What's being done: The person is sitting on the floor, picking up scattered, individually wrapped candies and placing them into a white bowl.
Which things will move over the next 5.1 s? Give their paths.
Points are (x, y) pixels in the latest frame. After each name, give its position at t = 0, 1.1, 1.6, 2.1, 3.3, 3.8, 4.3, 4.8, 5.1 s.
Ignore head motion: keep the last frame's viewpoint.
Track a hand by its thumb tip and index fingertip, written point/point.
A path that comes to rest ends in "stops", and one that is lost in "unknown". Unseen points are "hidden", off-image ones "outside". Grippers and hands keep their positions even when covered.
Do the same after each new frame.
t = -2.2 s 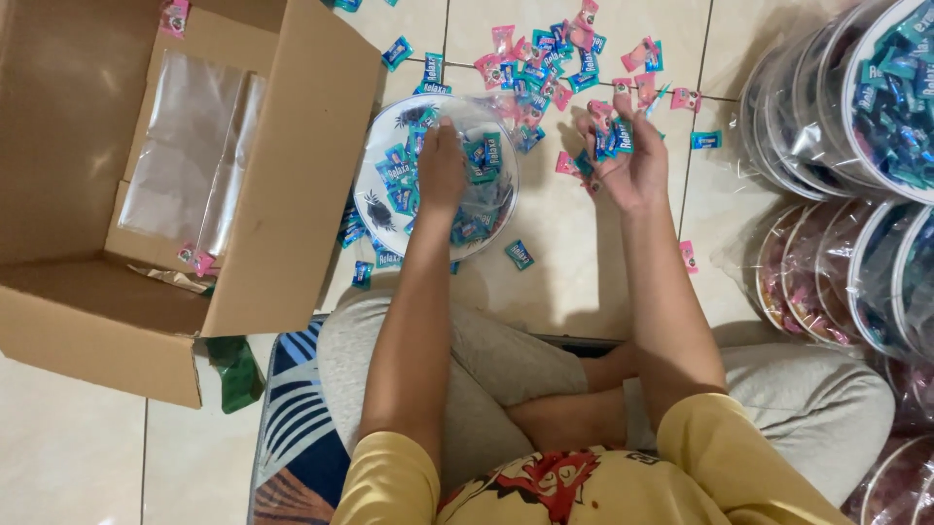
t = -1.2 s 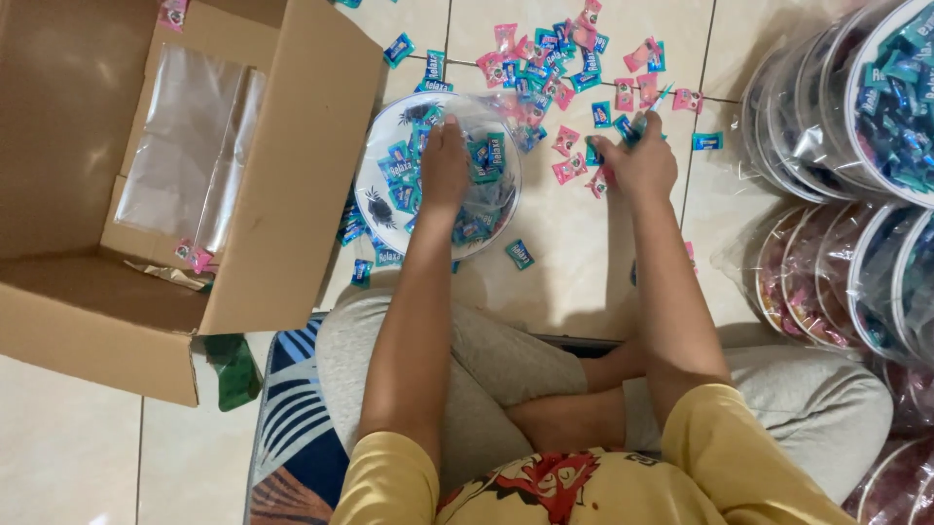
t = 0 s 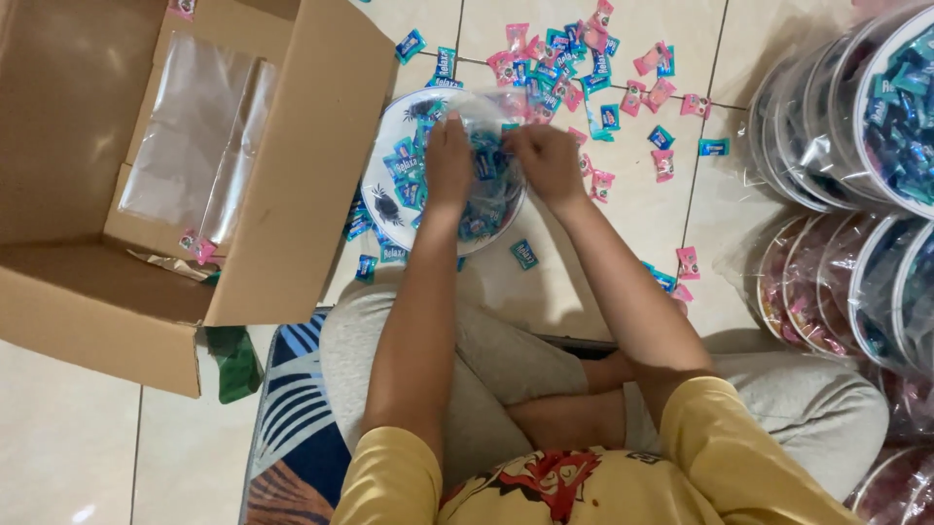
handful of teal wrapped candies: hidden (611, 107) (592, 100) (641, 129) (612, 128) (626, 105) (486, 157) hidden hidden
handful of teal wrapped candies: hidden hidden hidden hidden hidden hidden hidden (554, 143) (562, 48)
left hand: (451, 115)/(468, 119) (456, 116)/(473, 129) (455, 117)/(474, 136) (457, 115)/(475, 130) (456, 116)/(478, 138) (462, 114)/(468, 121) (456, 111)/(460, 120) (454, 111)/(468, 138) (456, 110)/(458, 119)
right hand: (518, 129)/(508, 141) (632, 91)/(629, 96) (594, 106)/(588, 87) (654, 135)/(651, 125) (609, 151)/(600, 115) (616, 99)/(623, 69) (488, 145)/(471, 140) (553, 150)/(555, 127) (564, 65)/(573, 37)

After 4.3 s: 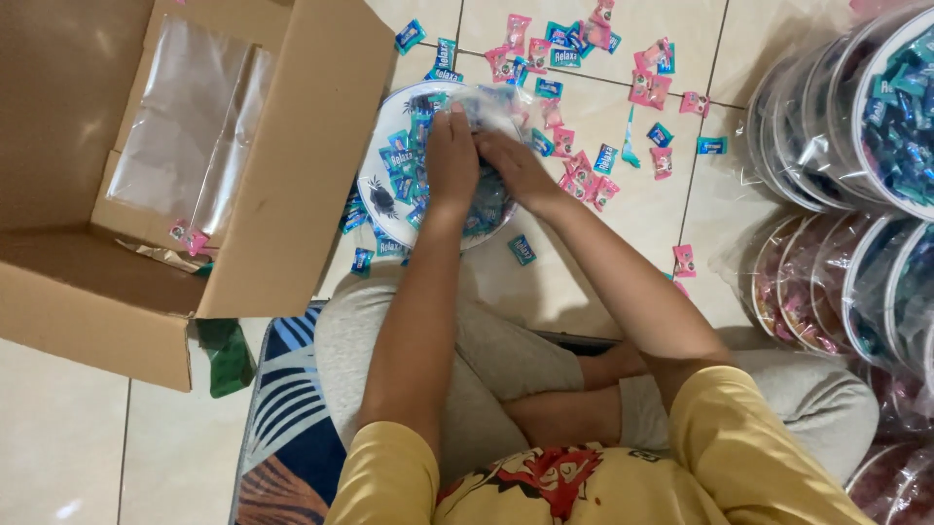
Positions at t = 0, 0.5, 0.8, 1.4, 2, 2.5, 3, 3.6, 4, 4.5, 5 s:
handful of teal wrapped candies: hidden (551, 138) (562, 42) (564, 98) (635, 92) (606, 53) (560, 129) (541, 147) (601, 113) (495, 134) hidden
left hand: (456, 103)/(458, 113) (453, 103)/(467, 131) (455, 103)/(456, 112) (443, 112)/(454, 133) (446, 106)/(463, 126) (454, 102)/(470, 129) (449, 110)/(457, 120) (450, 111)/(462, 123) (446, 108)/(462, 123) (459, 101)/(463, 116) (475, 100)/(475, 111)
right hand: (487, 139)/(470, 134) (551, 145)/(553, 122) (563, 59)/(572, 31) (555, 113)/(560, 83) (677, 74)/(646, 65) (594, 45)/(617, 31) (552, 139)/(553, 119) (535, 150)/(535, 133) (620, 100)/(597, 82) (515, 126)/(504, 112) (490, 134)/(479, 140)

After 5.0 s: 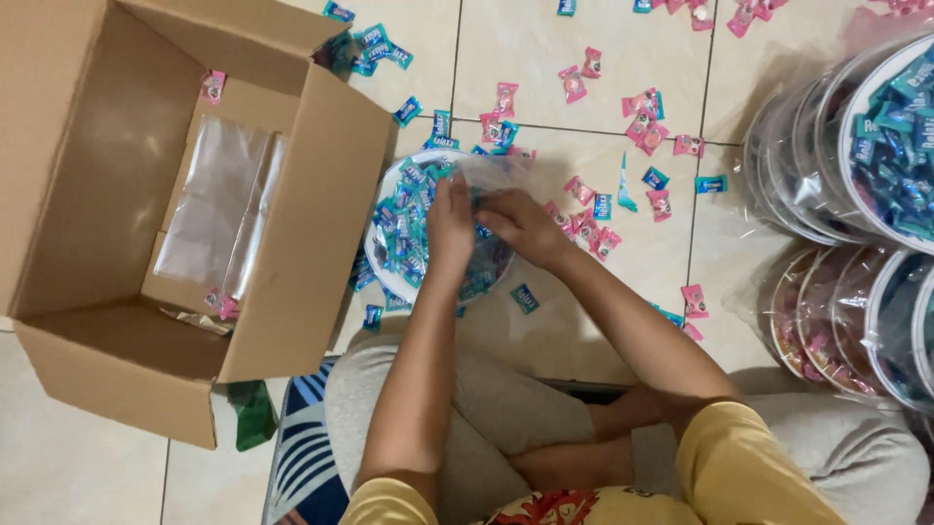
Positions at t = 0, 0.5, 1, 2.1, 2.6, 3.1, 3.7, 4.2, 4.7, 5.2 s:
clear plastic bag: (473, 211) (485, 227) (484, 211) (476, 233) stops
pile of teal and pink candies: hidden outside outside (580, 235) stops
handful of teal wrapped candies: hidden hidden hidden (625, 165) (620, 178) (626, 174) (615, 170) (485, 219) hidden hidden
handful of teal wrapped candies: hidden hidden hidden hidden hidden hidden hidden hidden (619, 160) (614, 192)
left hand: (459, 174)/(464, 179) (470, 204)/(481, 224) (472, 188)/(484, 209) (457, 190)/(468, 197) (452, 192)/(470, 206) (450, 191)/(469, 207) (451, 193)/(470, 210) (452, 183)/(459, 185) (472, 192)/(470, 190) (464, 193)/(475, 198)
right hand: (477, 203)/(471, 205) outside (606, 5)/outside (650, 167)/(638, 160) (685, 160)/(627, 152) (615, 166)/(631, 169) (611, 170)/(616, 162) (473, 225)/(489, 197) (605, 195)/(609, 173) (647, 185)/(621, 168)

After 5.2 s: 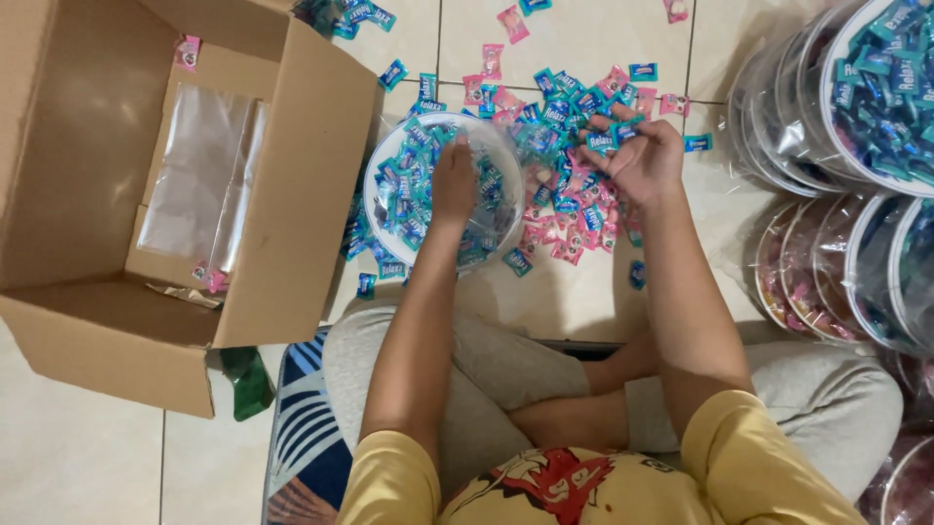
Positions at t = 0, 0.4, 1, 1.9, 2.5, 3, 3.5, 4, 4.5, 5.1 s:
handful of teal wrapped candies: (610, 136) (513, 145) hidden hidden hidden hidden hidden hidden hidden hidden
handful of teal wrapped candies: hidden hidden (565, 121) (594, 127) (549, 127) (482, 160) hidden hidden hidden hidden
handful of teal wrapped candies: hidden hidden hidden hidden hidden hidden (562, 109) (585, 125) (558, 136) (581, 133)
left hand: (461, 140)/(472, 148) (458, 132)/(459, 137) (456, 139)/(462, 145) (460, 138)/(459, 143) (455, 140)/(459, 145) (454, 133)/(455, 138) (452, 140)/(465, 150) stops
right hand: (642, 126)/(616, 111) (534, 136)/(501, 136) (562, 124)/(567, 114) (618, 101)/(606, 102) (542, 133)/(547, 118) (460, 139)/(472, 136) (538, 143)/(541, 117) (617, 109)/(585, 100) (552, 143)/(549, 127) (572, 145)/(566, 130)

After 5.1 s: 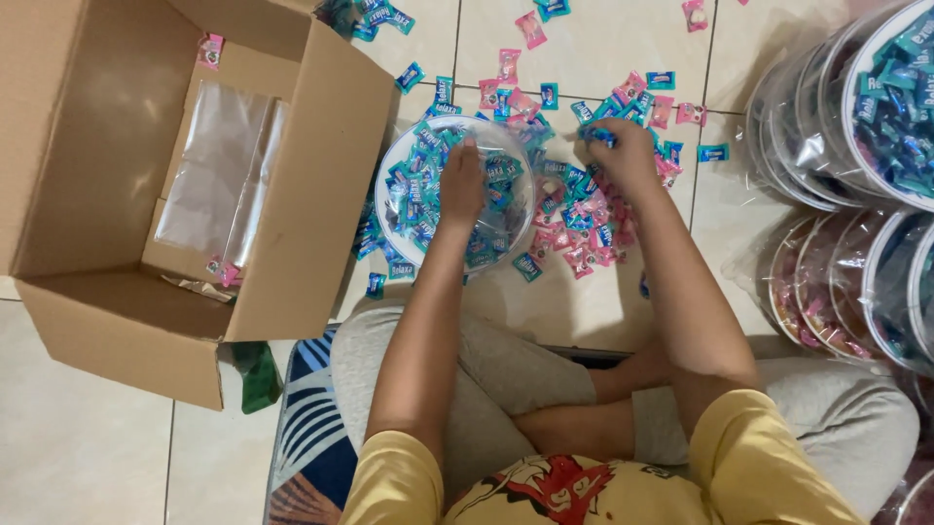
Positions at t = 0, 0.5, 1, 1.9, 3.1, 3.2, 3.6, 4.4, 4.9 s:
handful of teal wrapped candies: (597, 134) (495, 179) hidden hidden hidden hidden hidden hidden hidden
handful of teal wrapped candies: hidden hidden (571, 168) (599, 159) (596, 172) (585, 159) (501, 179) hidden hidden
handful of teal wrapped candies: hidden hidden hidden hidden hidden hidden hidden (595, 171) (614, 162)
right hand: (587, 146)/(582, 130) (479, 140)/(501, 162) (565, 189)/(570, 158) (609, 167)/(601, 139) (586, 156)/(593, 153) (576, 145)/(580, 141) (507, 161)/(497, 158) (585, 173)/(588, 166) (621, 165)/(612, 144)

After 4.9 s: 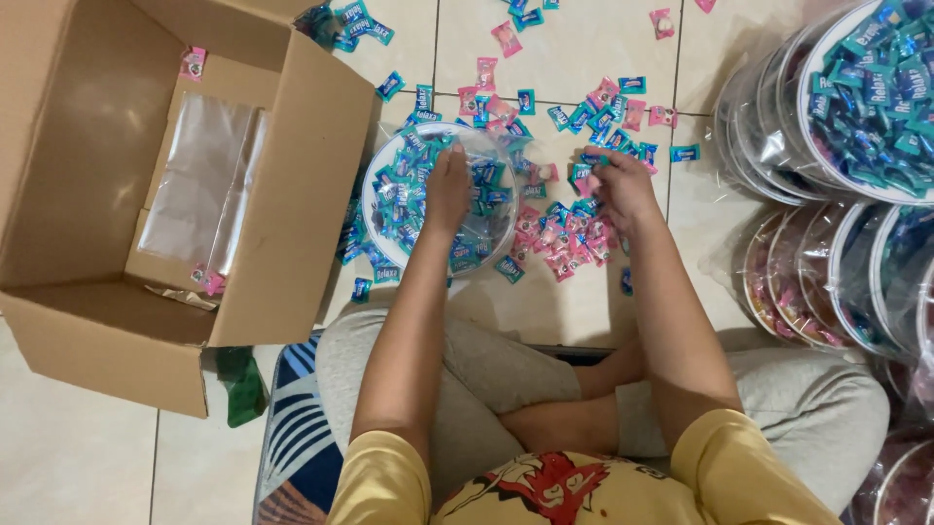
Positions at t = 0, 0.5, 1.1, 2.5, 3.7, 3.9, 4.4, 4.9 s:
handful of teal wrapped candies: (590, 165) (635, 143) (598, 143) (579, 140) hidden hidden hidden hidden
handful of teal wrapped candies: hidden hidden hidden hidden hidden hidden (548, 211) (590, 193)
left hand: (460, 145)/(456, 149) (459, 146)/(456, 150) (458, 150)/(454, 153) (460, 148)/(459, 152) (543, 239)/(535, 205) (501, 235)/(496, 204) (492, 212)/(465, 179) (477, 204)/(463, 180)
right hand: (597, 168)/(587, 147) (633, 147)/(630, 128) (599, 145)/(607, 134) (567, 151)/(588, 140) (573, 209)/(566, 210) (567, 213)/(562, 210) (560, 217)/(557, 202) (611, 198)/(607, 178)

